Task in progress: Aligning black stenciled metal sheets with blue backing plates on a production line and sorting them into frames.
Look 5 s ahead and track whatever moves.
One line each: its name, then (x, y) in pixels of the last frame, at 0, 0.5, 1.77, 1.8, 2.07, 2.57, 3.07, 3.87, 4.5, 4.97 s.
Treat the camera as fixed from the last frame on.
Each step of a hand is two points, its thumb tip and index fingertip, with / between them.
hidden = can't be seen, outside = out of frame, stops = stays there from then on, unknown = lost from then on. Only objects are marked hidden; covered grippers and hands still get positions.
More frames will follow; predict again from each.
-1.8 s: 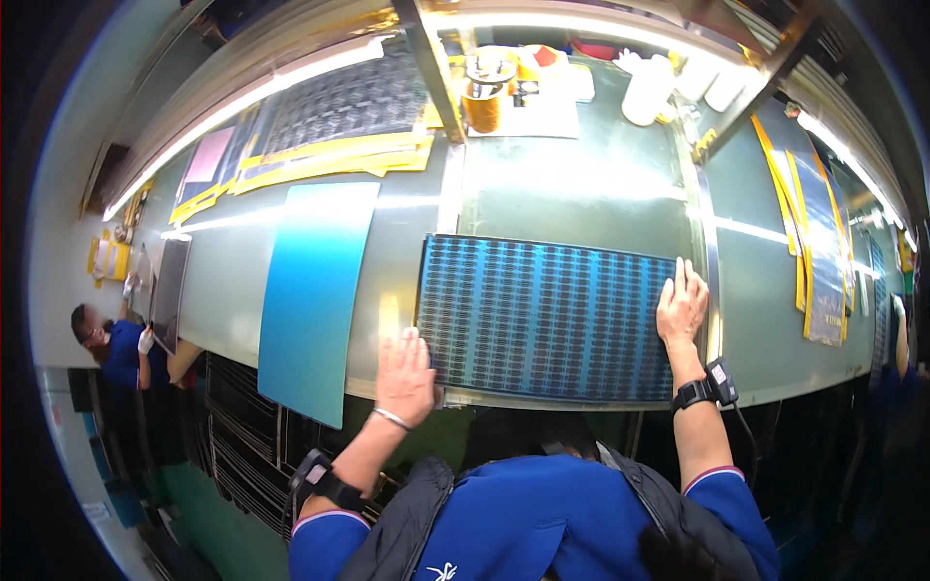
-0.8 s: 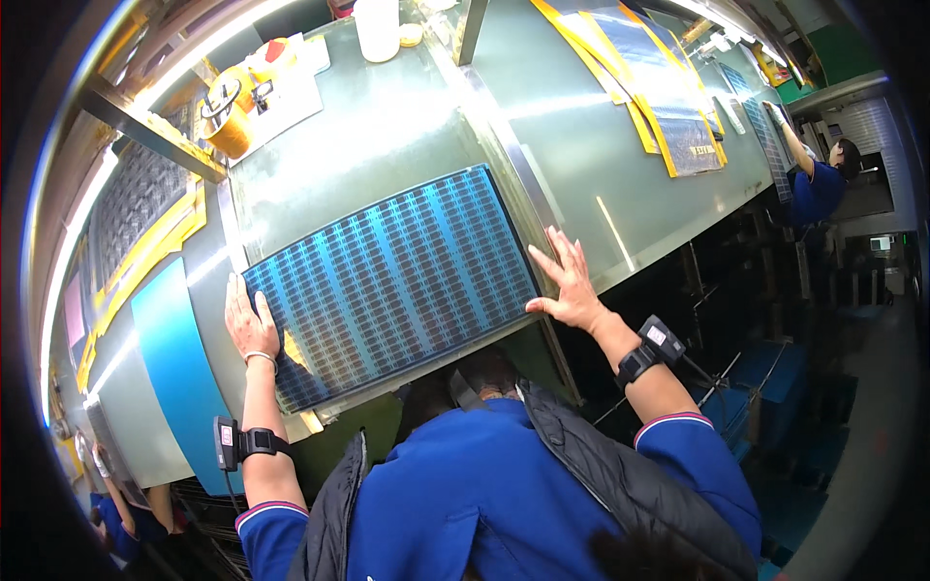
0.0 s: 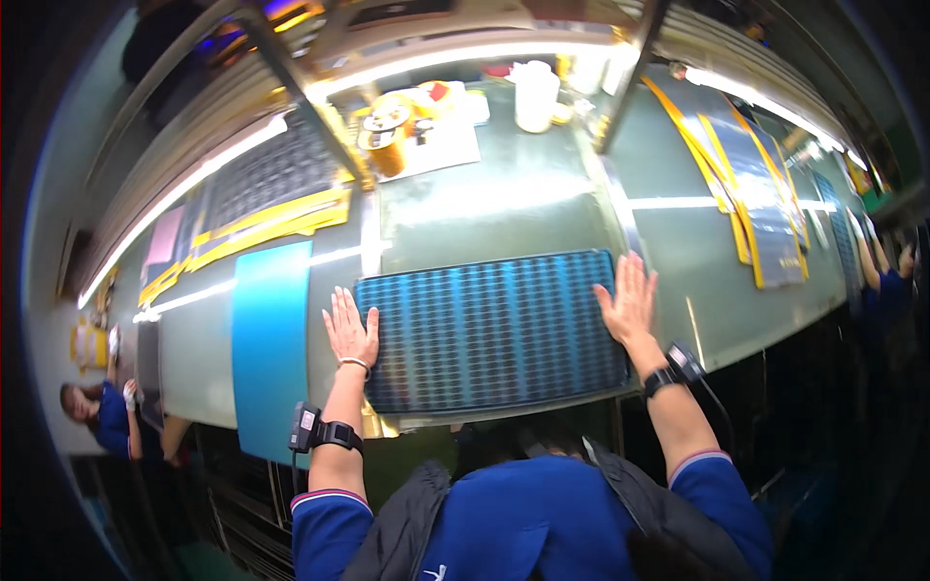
black striped stencil film: (491, 333) (488, 335) (208, 415) (216, 421) (293, 395) (287, 392) (289, 402) (308, 265) (341, 246) (359, 231)
long blue backing plate: (491, 333) (488, 335) (209, 413) (218, 418) (292, 396) (282, 399) (284, 408) (298, 494) outside outside
long blue backing plate: (272, 352) (272, 352) (463, 314) (461, 314) (456, 319) (432, 334) stops
left hand: (373, 311)/(343, 290) (389, 397)/(366, 371) (243, 507)/(235, 503) (246, 511)/(241, 510) (351, 474)/(345, 471) (338, 474)/(334, 465) (334, 482)/(338, 466) (331, 516)/(320, 508) outside outside
right hand: (601, 286)/(626, 258) (607, 402)/(631, 348) (501, 359)/(495, 330) (498, 360)/(491, 332) (507, 368)/(494, 342) (365, 491)/(336, 465) (374, 488)/(357, 481) (396, 224)/(396, 226) (411, 216)/(412, 225) (427, 212)/(430, 219)

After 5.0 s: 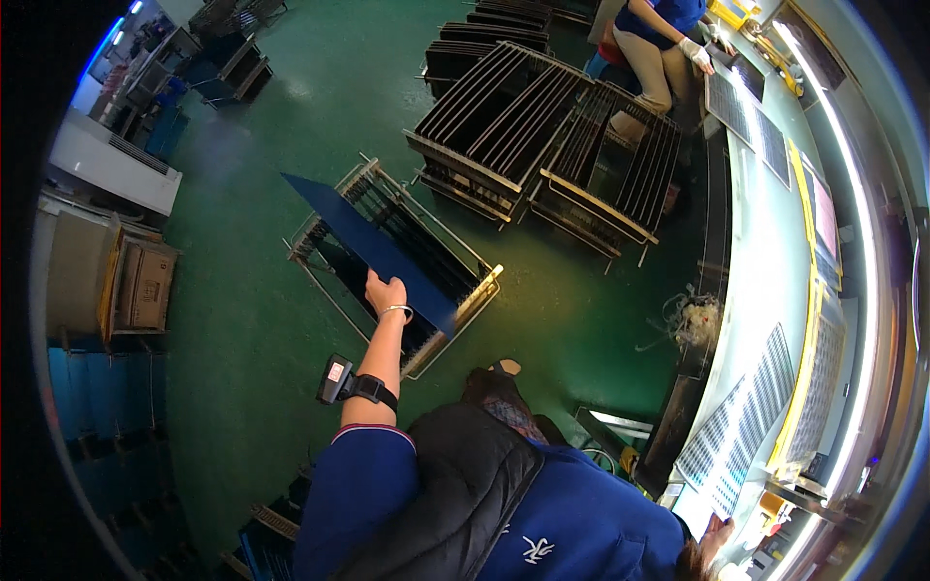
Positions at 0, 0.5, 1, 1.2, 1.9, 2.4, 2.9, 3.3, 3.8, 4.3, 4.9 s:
black striped stencil film: (738, 424) (736, 428) (736, 429) (733, 427) (723, 437) (724, 435) (723, 432) (719, 443) (713, 579) (678, 537) (671, 534)
long blue backing plate: (372, 250) (377, 241) (389, 245) (383, 250) (388, 241) (402, 250) (403, 259) hidden hidden hidden hidden
left hand: (392, 278)/(377, 263) (389, 264)/(372, 250) (403, 246)/(364, 256) (401, 246)/(363, 257) (398, 263)/(399, 266) (408, 260)/(408, 266) (407, 262)/(389, 269) (637, 403)/(662, 371) (705, 546)/(713, 542) (701, 478)/(719, 472) (678, 468)/(699, 479)
right hand: (732, 518)/(726, 512) (727, 516)/(720, 510) (725, 514)/(718, 509) (721, 514)/(715, 510) (702, 530)/(696, 524) (702, 527)/(696, 521) (705, 528)/(700, 523) (686, 539)/(685, 531) outside outside outside

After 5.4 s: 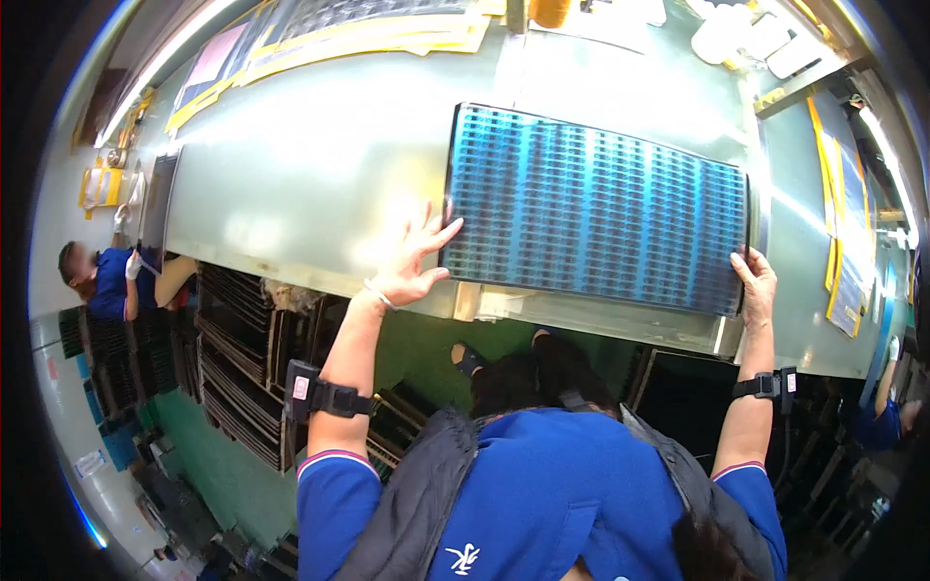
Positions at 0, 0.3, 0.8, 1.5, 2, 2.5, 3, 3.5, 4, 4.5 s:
black striped stencil film: (599, 209) (588, 223) (589, 219) (583, 220) (596, 227) (598, 218) (591, 226) (588, 212) (588, 212) (564, 274)
long blue backing plate: (599, 209) (601, 221) (603, 216) (589, 217) (602, 224) (604, 218) (593, 225) (588, 212) (588, 212) (564, 274)
left hand: (443, 276)/(462, 223) (427, 283)/(450, 229) (427, 284)/(450, 229) (459, 261)/(454, 229) (480, 157)/(467, 127) (465, 147)/(452, 118) (470, 153)/(447, 122) (439, 285)/(421, 245) (403, 272)/(396, 241) (408, 329)/(397, 300)
right hand: (736, 258)/(740, 244) (720, 209)/(728, 185) (719, 192)/(721, 176) (715, 196)/(727, 176) (708, 210)/(727, 186) (708, 309)/(740, 261) (712, 208)/(732, 183) (732, 302)/(752, 275) (751, 303)/(760, 285) (689, 353)/(698, 338)

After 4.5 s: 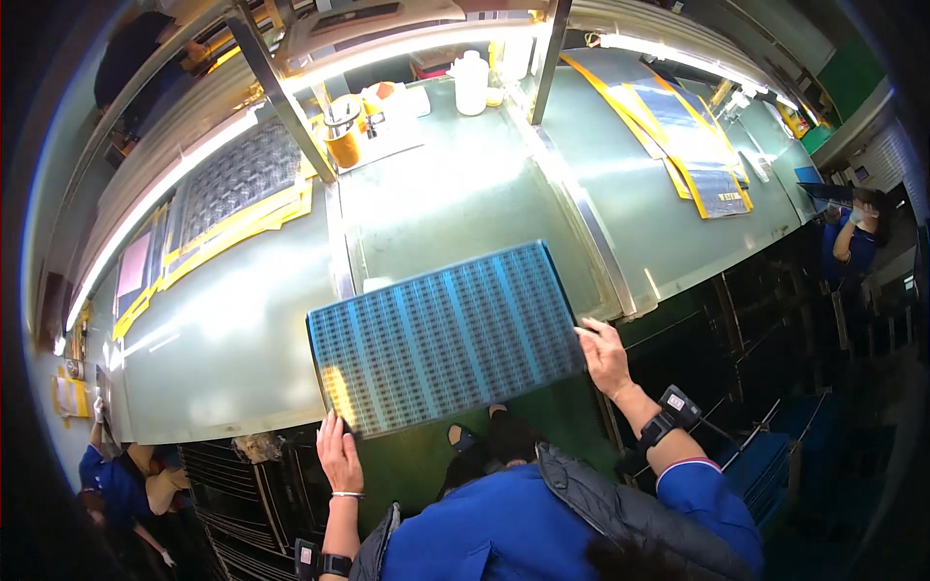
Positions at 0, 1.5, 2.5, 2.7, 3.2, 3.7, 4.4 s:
black striped stencil film: (448, 338) (646, 15) hidden hidden hidden hidden hidden
long blue backing plate: (448, 338) (646, 15) hidden hidden hidden hidden hidden
blue panel with black ring stencil: hidden outside (686, 263) (619, 336) (335, 391) (309, 360) hidden
left hand: (349, 434)/(331, 415) (387, 349)/(380, 340) (479, 359)/(476, 351) (512, 380)/(510, 379) (296, 442)/(290, 414) (359, 383)/(336, 357) (541, 413)/(544, 389)
right hand: (584, 335)/(588, 320) (643, 1)/(650, 8) (689, 348)/(687, 340) (641, 405)/(640, 409) (549, 455)/(551, 440) (548, 486)/(553, 470) (742, 539)/(743, 538)

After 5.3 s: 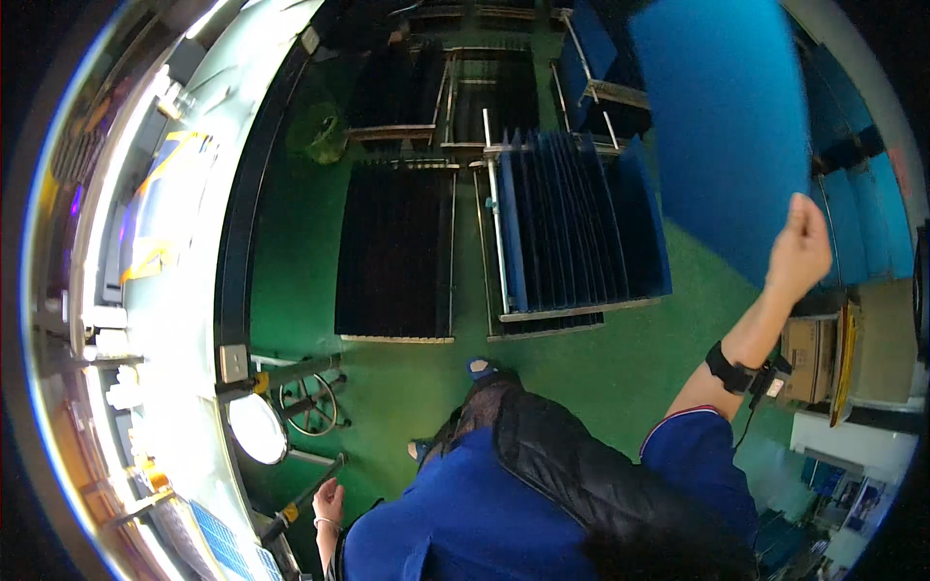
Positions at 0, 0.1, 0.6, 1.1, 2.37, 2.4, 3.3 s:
blue panel with black ring stencil: (225, 543) (225, 543) (225, 543) (241, 562) stops
squarish blue backing plate: (724, 123) (730, 91) (196, 363) (204, 463) (200, 421) (200, 414) (194, 427)
left hand: (340, 487)/(334, 479) (343, 489)/(337, 482) (322, 529)/(321, 524) (276, 551)/(281, 550) (286, 542)/(276, 546) stops
right hand: (798, 196)/(803, 195) (806, 190)/(806, 182) (245, 387)/(238, 370) (236, 472)/(235, 470) (215, 408)/(211, 399) (212, 396)/(208, 387) (150, 389)/(146, 387)

